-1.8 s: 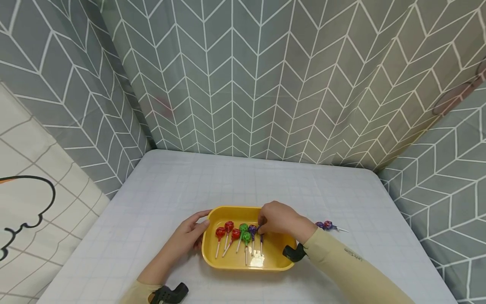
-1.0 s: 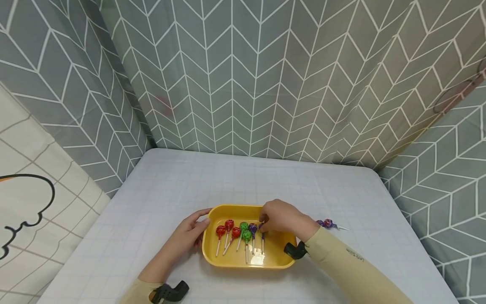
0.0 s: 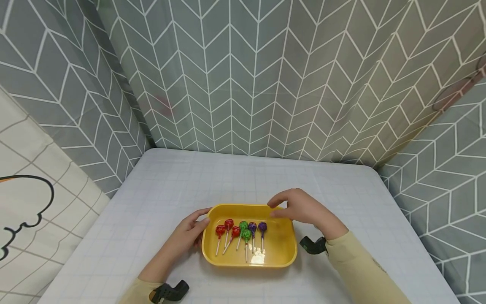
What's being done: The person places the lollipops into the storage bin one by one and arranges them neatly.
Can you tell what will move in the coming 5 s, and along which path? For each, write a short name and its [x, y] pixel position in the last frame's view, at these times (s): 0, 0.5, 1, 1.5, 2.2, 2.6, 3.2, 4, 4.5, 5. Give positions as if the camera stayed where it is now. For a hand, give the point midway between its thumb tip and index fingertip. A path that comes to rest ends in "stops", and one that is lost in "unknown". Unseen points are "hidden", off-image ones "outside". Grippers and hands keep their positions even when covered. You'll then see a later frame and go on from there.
right hand: [268, 213] [284, 209] [304, 208] [317, 215] [320, 223] [318, 225] [318, 226] [316, 224] [314, 224] [310, 221]

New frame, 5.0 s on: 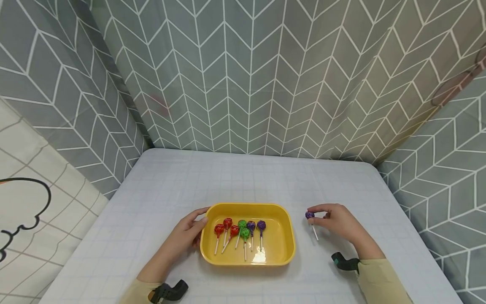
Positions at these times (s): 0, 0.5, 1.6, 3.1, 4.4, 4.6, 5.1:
purple lollipop: [311, 219] [306, 216] [285, 219] [273, 223] [271, 227] stops
right hand: [309, 220] [304, 216] [283, 218] [270, 224] [266, 230] stops

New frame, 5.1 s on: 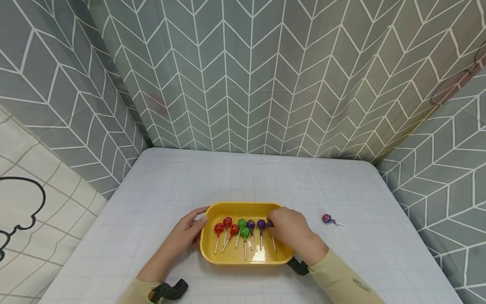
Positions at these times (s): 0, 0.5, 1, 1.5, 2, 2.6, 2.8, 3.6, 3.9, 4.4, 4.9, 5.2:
right hand: [268, 232] [266, 234] [265, 234] [264, 229] [266, 228] [271, 225] [271, 226] [274, 231] [272, 231] [271, 231] [275, 225] [286, 219]

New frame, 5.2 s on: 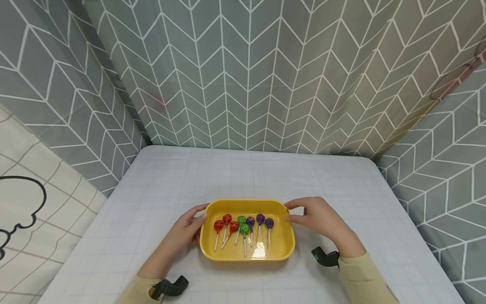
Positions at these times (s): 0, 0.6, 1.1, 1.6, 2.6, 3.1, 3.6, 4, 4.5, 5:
right hand: [285, 216] [309, 205] [321, 204] [326, 207] [326, 213] [326, 217] stops

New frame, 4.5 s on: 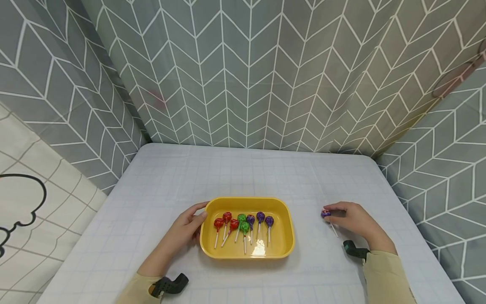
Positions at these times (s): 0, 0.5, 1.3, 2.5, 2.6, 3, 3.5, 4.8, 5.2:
purple lollipop with red label: [327, 215] [326, 216] [320, 212] [286, 213] [283, 214] [279, 217] stops
right hand: [325, 216] [325, 217] [319, 212] [285, 212] [282, 214] [279, 216] [277, 218] stops

